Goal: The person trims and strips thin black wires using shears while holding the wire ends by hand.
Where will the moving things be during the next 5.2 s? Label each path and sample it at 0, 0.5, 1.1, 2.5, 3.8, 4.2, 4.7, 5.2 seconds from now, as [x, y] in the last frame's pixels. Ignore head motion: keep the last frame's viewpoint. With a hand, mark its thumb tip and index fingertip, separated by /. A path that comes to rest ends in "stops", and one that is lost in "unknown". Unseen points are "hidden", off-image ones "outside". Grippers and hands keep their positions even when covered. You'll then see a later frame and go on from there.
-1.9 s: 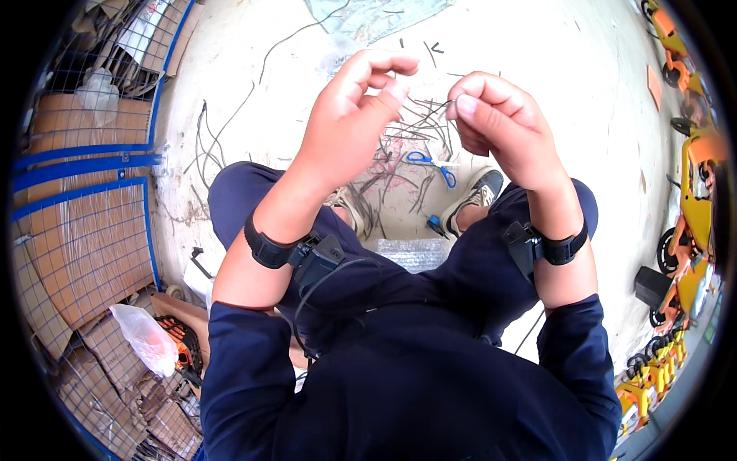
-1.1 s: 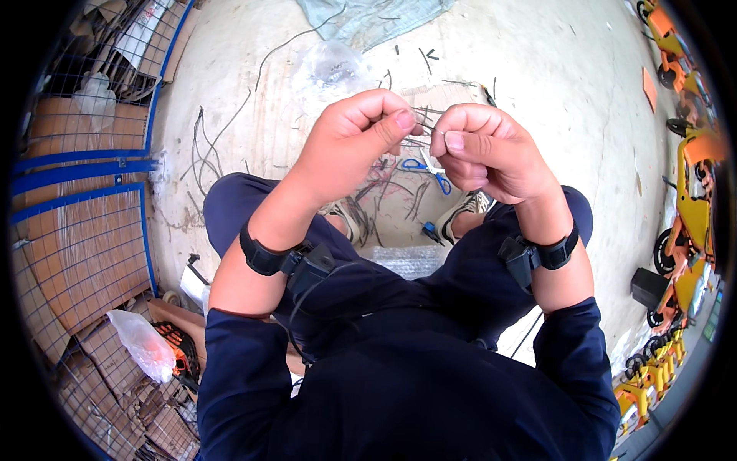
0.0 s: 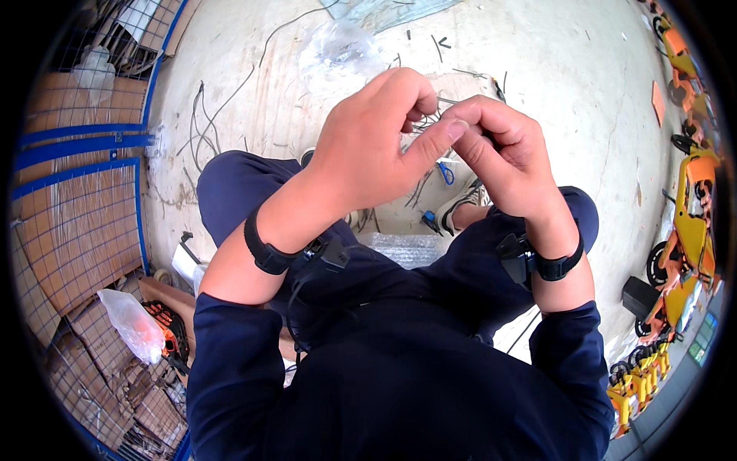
thin black wire: [461, 122] [451, 130] [468, 145] [455, 142] [446, 126] [452, 134] [467, 144] [463, 125]
left hand: [460, 130]/[422, 118] [438, 131]/[431, 153] [441, 125]/[433, 176] [434, 120]/[444, 161] [435, 126]/[425, 145] [443, 127]/[419, 159] [435, 121]/[398, 176] [440, 123]/[437, 156]
right hand: [454, 133]/[443, 130] [459, 142]/[449, 152] [497, 142]/[479, 159] [471, 137]/[455, 152] [452, 137]/[446, 133] [458, 148]/[449, 143] [502, 129]/[478, 164] [486, 125]/[466, 147]

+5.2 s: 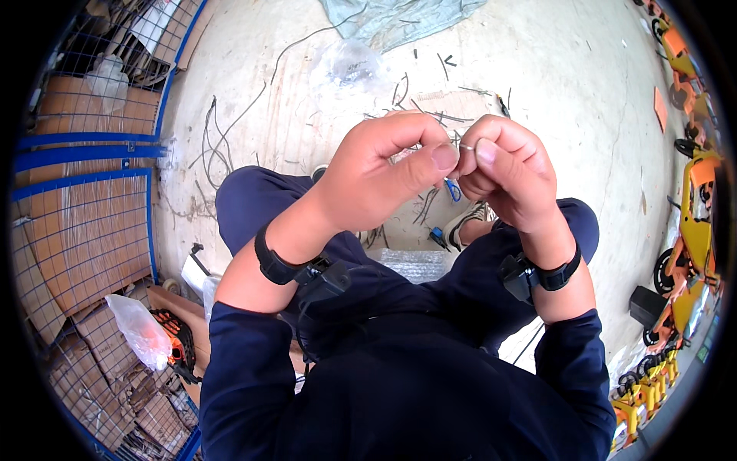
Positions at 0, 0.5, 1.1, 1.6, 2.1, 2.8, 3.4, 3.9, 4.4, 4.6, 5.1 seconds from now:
thin black wire: [464, 148] [456, 160] [468, 165] [459, 155] [455, 167] [463, 167] [448, 146] [447, 158] [461, 168] [459, 159] [452, 152]
left hand: [443, 146]/[441, 176] [449, 159]/[438, 182] [434, 145]/[425, 200] [448, 145]/[439, 184] [446, 160]/[430, 198] [434, 147]/[413, 209] [441, 147]/[428, 172] [445, 155]/[425, 191] [429, 155]/[400, 212] [421, 146]/[388, 208] [440, 143]/[429, 166]
right hand: [484, 147]/[467, 167] [454, 172]/[455, 172] [506, 147]/[484, 186] [476, 146]/[461, 172] [461, 169]/[450, 176] [495, 151]/[477, 183] [454, 157]/[451, 146] [455, 171]/[447, 171] [489, 164]/[466, 180] [492, 155]/[468, 175] [450, 159]/[446, 157]

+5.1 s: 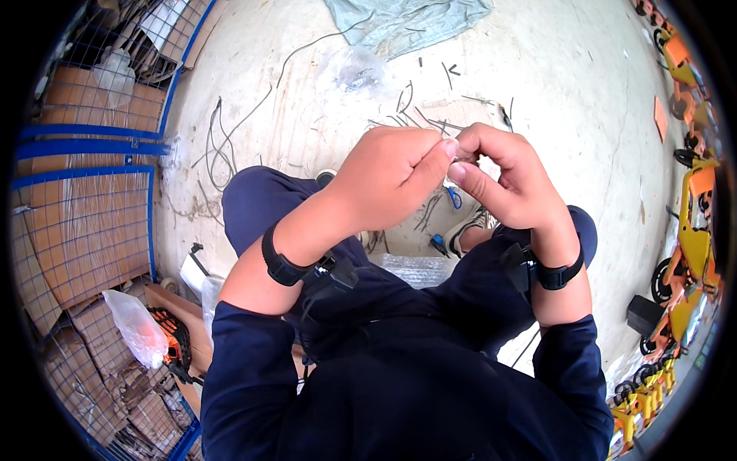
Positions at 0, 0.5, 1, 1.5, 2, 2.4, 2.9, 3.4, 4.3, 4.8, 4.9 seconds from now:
thin black wire: [458, 158] [464, 177] [478, 153] [476, 164] [476, 165] [474, 169] [470, 176] [467, 172] [457, 144] stops
left hand: [447, 149]/[436, 171] [448, 154]/[420, 204] [440, 124]/[450, 116] [457, 179]/[456, 168] [464, 185]/[459, 163] [454, 180]/[450, 166] [440, 170]/[458, 165] [446, 168]/[457, 160] [435, 147]/[437, 138] [431, 158]/[442, 152] [429, 160]/[440, 156]
right hand: [457, 164]/[453, 162] [484, 172]/[466, 193] [512, 139]/[484, 169] [494, 162]/[479, 173] [489, 168]/[481, 172] [487, 168]/[479, 170] [482, 175]/[469, 176] [480, 181]/[467, 180] [471, 157]/[464, 153] [466, 162]/[462, 156] [466, 165]/[461, 162]

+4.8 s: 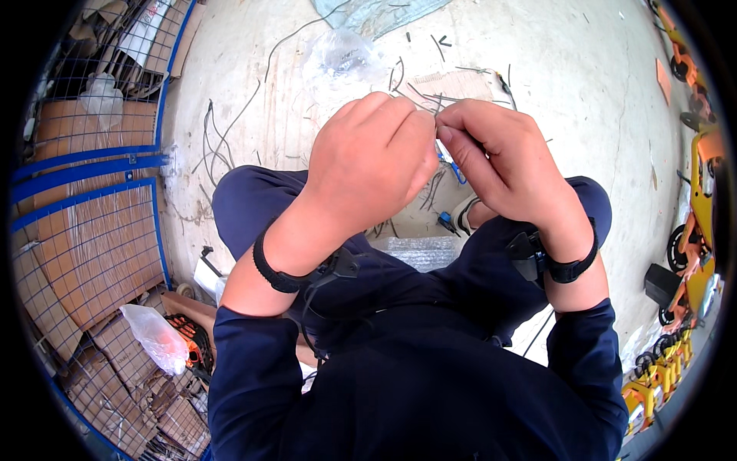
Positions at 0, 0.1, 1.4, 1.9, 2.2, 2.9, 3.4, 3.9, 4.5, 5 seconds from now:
thin black wire: [436, 119] [435, 121] [438, 140] [435, 138] [437, 139] [432, 138] [440, 145] [446, 144] [436, 140] [435, 156]
left hand: [412, 136]/[422, 128] [411, 138]/[421, 132] [411, 144]/[422, 139] [403, 137]/[410, 132] [428, 146]/[418, 138] [420, 133]/[416, 138] [423, 129]/[427, 143] [415, 117]/[429, 147] [427, 134]/[413, 146] [386, 103]/[396, 162]
right hand: [451, 136]/[446, 130] [451, 139]/[445, 136] [452, 146]/[447, 151] [453, 143]/[444, 142] [456, 150]/[446, 149] [451, 147]/[439, 145] [457, 154]/[441, 151] [464, 152]/[447, 159] [443, 155]/[441, 158] [464, 154]/[444, 175]

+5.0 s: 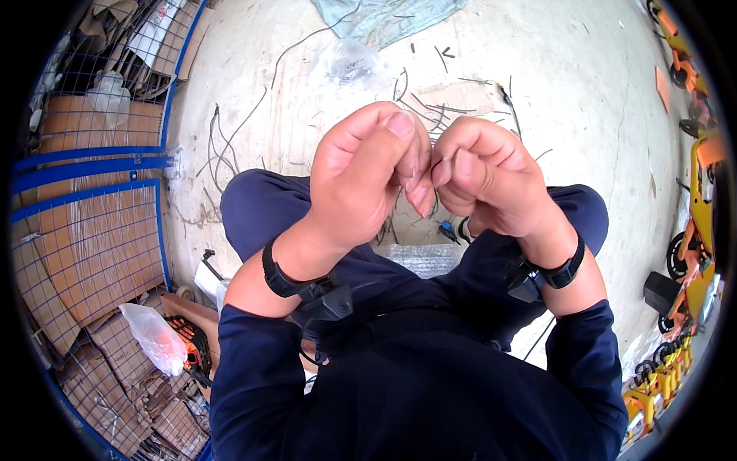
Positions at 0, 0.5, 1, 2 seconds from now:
thin black wire: [438, 160] [438, 151] [435, 163] [452, 142]
left hand: [394, 112]/[402, 166] [428, 148]/[404, 166] [424, 149]/[407, 175] [406, 115]/[425, 120]
right hand: [464, 158]/[446, 178] [439, 163]/[432, 165] [445, 164]/[434, 178] [489, 138]/[454, 159]

